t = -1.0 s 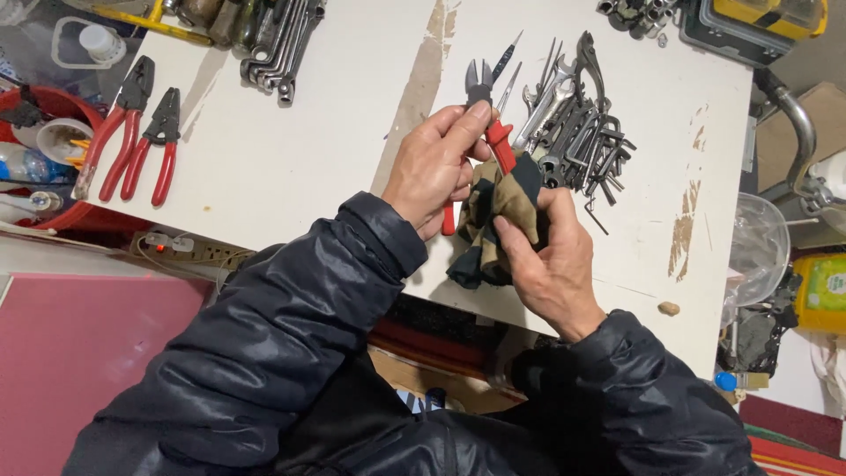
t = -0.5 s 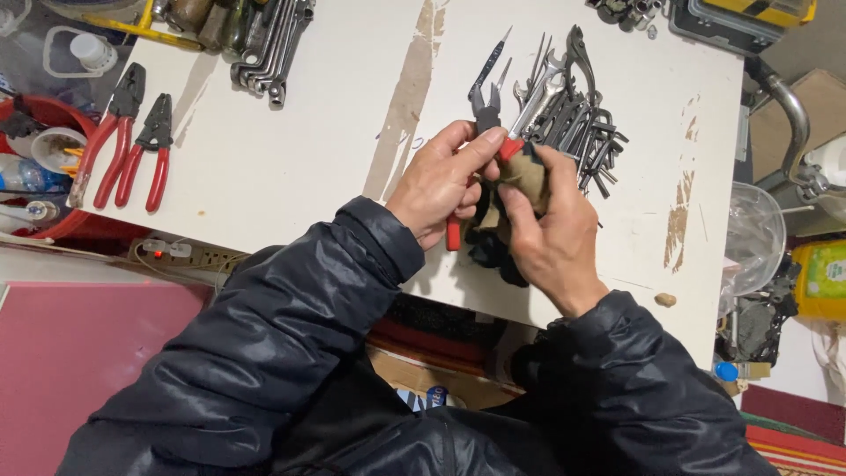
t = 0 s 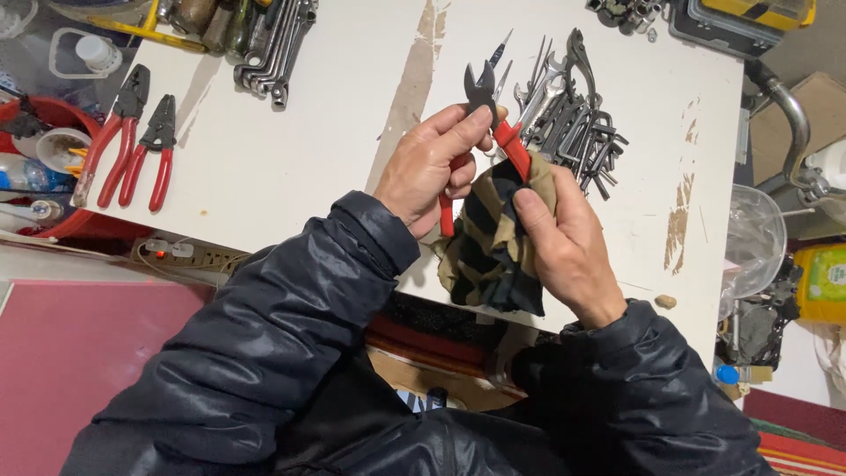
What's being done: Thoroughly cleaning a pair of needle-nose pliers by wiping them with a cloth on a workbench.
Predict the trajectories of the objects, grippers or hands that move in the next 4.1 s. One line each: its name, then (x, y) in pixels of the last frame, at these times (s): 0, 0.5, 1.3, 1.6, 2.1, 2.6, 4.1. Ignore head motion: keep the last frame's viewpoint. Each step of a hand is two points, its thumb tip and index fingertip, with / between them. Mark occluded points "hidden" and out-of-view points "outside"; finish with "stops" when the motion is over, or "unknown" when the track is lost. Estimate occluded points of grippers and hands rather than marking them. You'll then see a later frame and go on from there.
red-handled diagonal cutting pliers: (481, 140) (491, 141) (449, 131) (477, 147) (479, 149) (499, 163) (469, 141)
camouflage cloth: (494, 241) (513, 256) (511, 233) (506, 218) (509, 214) (535, 229) (543, 198)
left hand: (484, 107)/(501, 112) (470, 103)/(516, 108) (464, 91)/(455, 118) (501, 123)/(492, 153) (483, 123)/(491, 144) (505, 140)/(511, 157) (491, 173)/(482, 128)
right hand: (529, 186)/(520, 170) (541, 186)/(520, 175) (557, 171)/(533, 164) (511, 192)/(506, 153) (505, 202)/(509, 183) (531, 175)/(541, 159) (597, 151)/(591, 148)

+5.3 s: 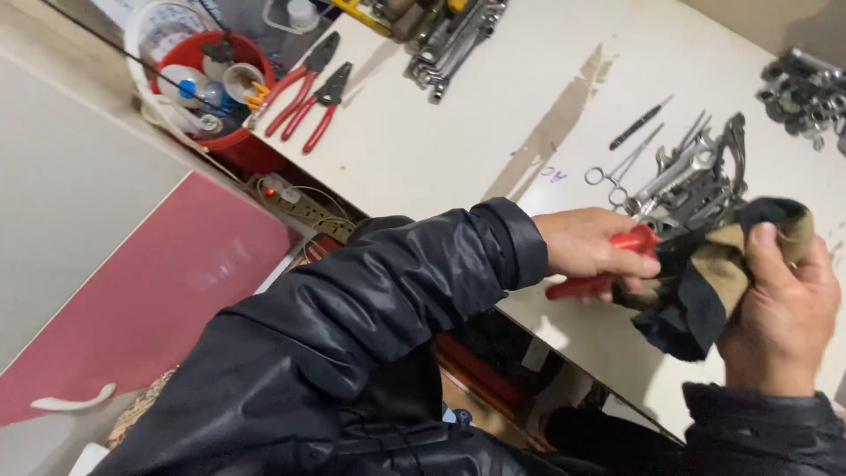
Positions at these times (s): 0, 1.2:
red-handled diagonal cutting pliers: (632, 251) (310, 84)
camouflage cloth: (707, 278) (670, 302)
left hand: (656, 267)/(645, 273) (333, 98)/(298, 64)
right hand: (760, 224)/(764, 224) (715, 268)/(722, 271)

